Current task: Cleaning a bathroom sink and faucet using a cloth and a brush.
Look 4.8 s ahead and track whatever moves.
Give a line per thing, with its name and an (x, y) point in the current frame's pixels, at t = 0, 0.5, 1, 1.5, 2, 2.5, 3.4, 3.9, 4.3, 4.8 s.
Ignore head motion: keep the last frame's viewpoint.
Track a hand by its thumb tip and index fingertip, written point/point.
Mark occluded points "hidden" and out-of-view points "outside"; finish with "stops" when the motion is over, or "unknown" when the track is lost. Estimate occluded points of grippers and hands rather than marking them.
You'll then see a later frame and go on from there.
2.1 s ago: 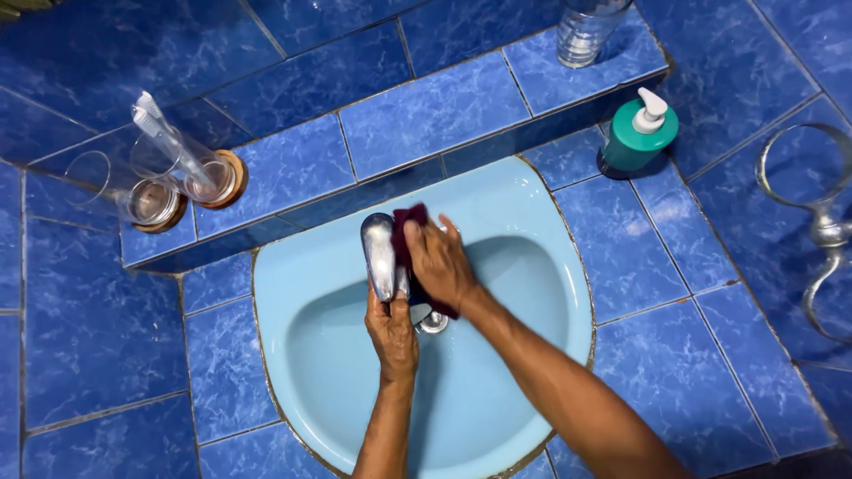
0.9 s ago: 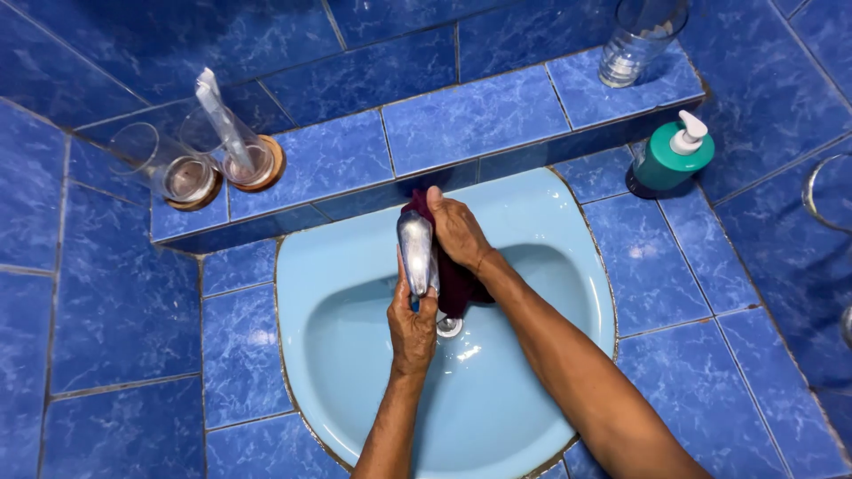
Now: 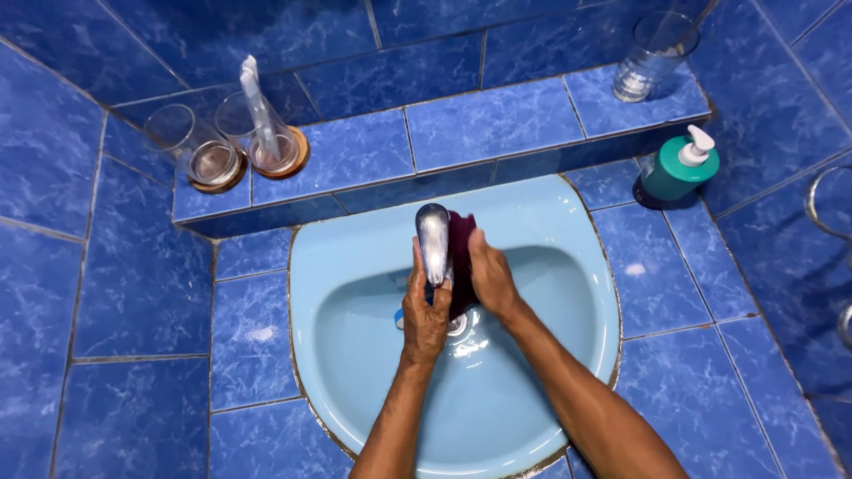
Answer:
right hand: (478, 234)/(456, 252) (469, 213)/(454, 231) (468, 200)/(446, 224) (476, 214)/(456, 245) (478, 234)/(461, 245) (458, 201)/(442, 210) (476, 249)/(459, 263) (462, 210)/(446, 221) (466, 236)/(446, 244) (475, 266)/(456, 254)

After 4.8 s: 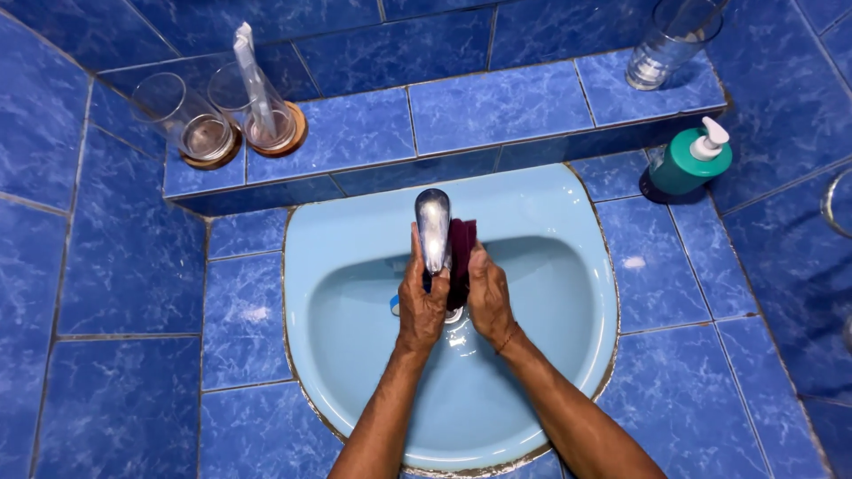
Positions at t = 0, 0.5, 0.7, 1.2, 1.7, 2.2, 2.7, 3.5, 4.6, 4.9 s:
maroon cloth: (461, 258) (461, 246) (463, 246) (464, 256) (459, 243) (464, 241) (465, 242) (457, 238) (462, 271) (451, 303)
left hand: (448, 269)/(416, 227) (449, 270)/(415, 226) (449, 268)/(415, 226) (446, 271)/(413, 225) (447, 271)/(416, 227) (446, 270)/(415, 226) (443, 273)/(414, 225) (442, 271)/(412, 225) (441, 271)/(416, 239) (428, 323)/(427, 295)
right hand: (479, 251)/(459, 239) (466, 244)/(457, 249) (467, 252)/(460, 225) (473, 268)/(445, 264) (469, 197)/(451, 204) (470, 168)/(430, 187) (498, 203)/(447, 207) (486, 182)/(433, 189) (468, 274)/(438, 263) (446, 338)/(441, 302)

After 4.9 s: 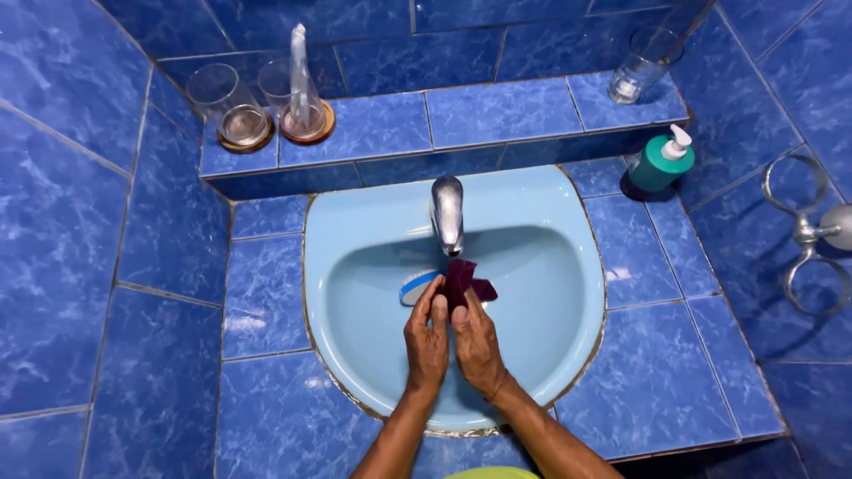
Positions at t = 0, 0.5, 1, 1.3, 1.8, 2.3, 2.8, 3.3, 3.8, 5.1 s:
maroon cloth: (463, 282) (426, 296) (414, 260) (412, 250) (419, 255) (425, 240) (421, 233) (445, 261) (445, 246) (437, 249)
left hand: (441, 301)/(439, 280) (398, 272)/(412, 274) (449, 268)/(442, 243) (459, 272)/(449, 241) (467, 270)/(463, 240) (452, 235)/(441, 226) (444, 234)/(443, 231) (459, 190)/(469, 193) (434, 200)/(443, 203) (442, 242)/(445, 235)
right hand: (461, 308)/(452, 285) (464, 277)/(465, 258) (457, 248)/(448, 214) (470, 252)/(458, 207) (485, 261)/(494, 233) (449, 182)/(453, 168) (433, 161)/(452, 183) (431, 166)/(448, 146) stops

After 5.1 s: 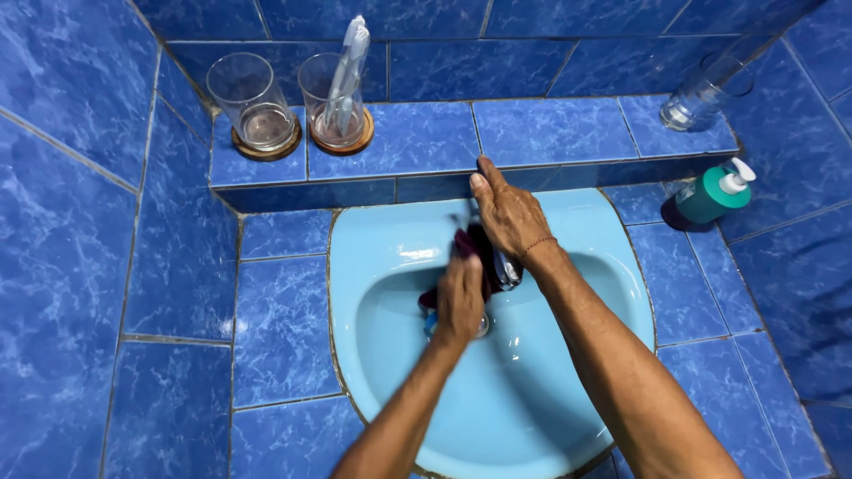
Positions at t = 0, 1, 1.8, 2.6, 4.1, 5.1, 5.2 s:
maroon cloth: (466, 269) (457, 259) (453, 259) (454, 259) (433, 269) (465, 255) (458, 257)
left hand: (474, 263)/(474, 254) (529, 279)/(475, 227) (487, 267)/(466, 212) (480, 283)/(454, 237) (457, 292)/(423, 259) (474, 231)/(482, 229) (473, 231)/(481, 218)

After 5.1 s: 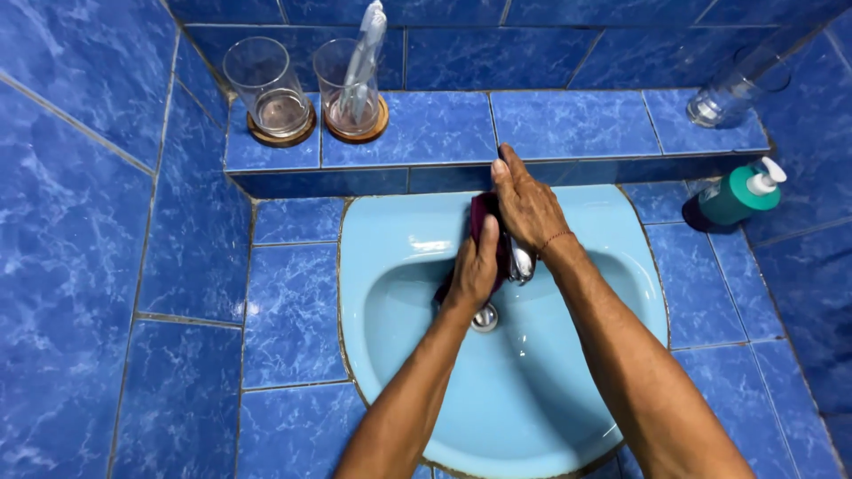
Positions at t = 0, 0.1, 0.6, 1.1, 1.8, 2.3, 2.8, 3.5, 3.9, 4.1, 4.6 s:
maroon cloth: (482, 243) (474, 245) (479, 265) (471, 263) (508, 329) (547, 247) (526, 247) (521, 281) (540, 286) (521, 292) (516, 293)
left hand: (492, 218)/(500, 218) (491, 219)/(499, 206) (561, 281)/(507, 220) (540, 295)/(537, 270) (569, 379)/(559, 331) (501, 233)/(516, 191) (483, 234)/(492, 179) (486, 241)/(516, 179) (508, 240)/(496, 187) (508, 241)/(483, 209) (505, 246)/(472, 226)
right hand: (499, 164)/(508, 144) (498, 163)/(508, 142) (500, 157)/(511, 137) (503, 155)/(516, 136) (580, 314)/(549, 315) (521, 261)/(529, 227) (504, 290)/(512, 253) (526, 292)/(524, 267) (533, 291)/(531, 283) (537, 261)/(531, 280) (541, 240)/(515, 241)

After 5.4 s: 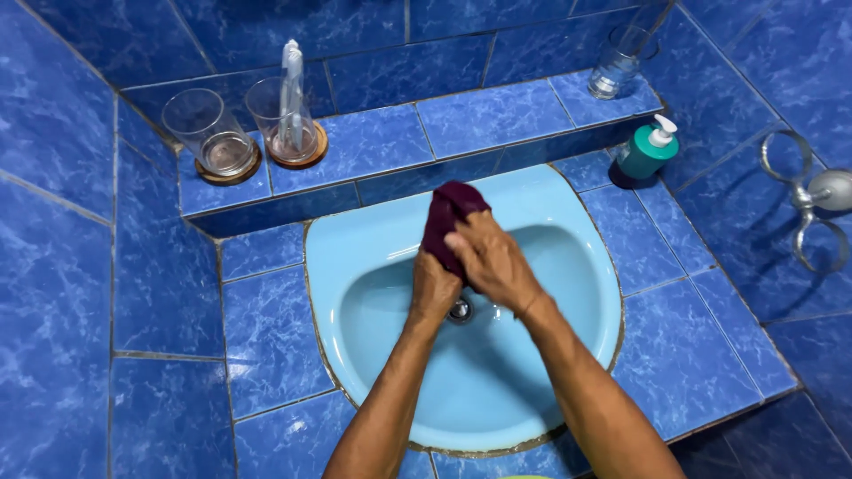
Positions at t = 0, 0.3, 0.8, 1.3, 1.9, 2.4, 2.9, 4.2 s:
left hand: (468, 243)/(452, 211) (469, 242)/(443, 204) (467, 246)/(445, 208) (461, 237)/(452, 215) (453, 238)/(446, 212) (456, 246)/(448, 233) (461, 250)/(445, 239) (467, 253)/(448, 225)
right hand: (451, 240)/(453, 237) (457, 206)/(457, 190) (446, 191)/(454, 177) (446, 230)/(454, 198) (450, 251)/(452, 219) (451, 229)/(457, 190) (437, 199)/(440, 174) (445, 196)/(450, 176)

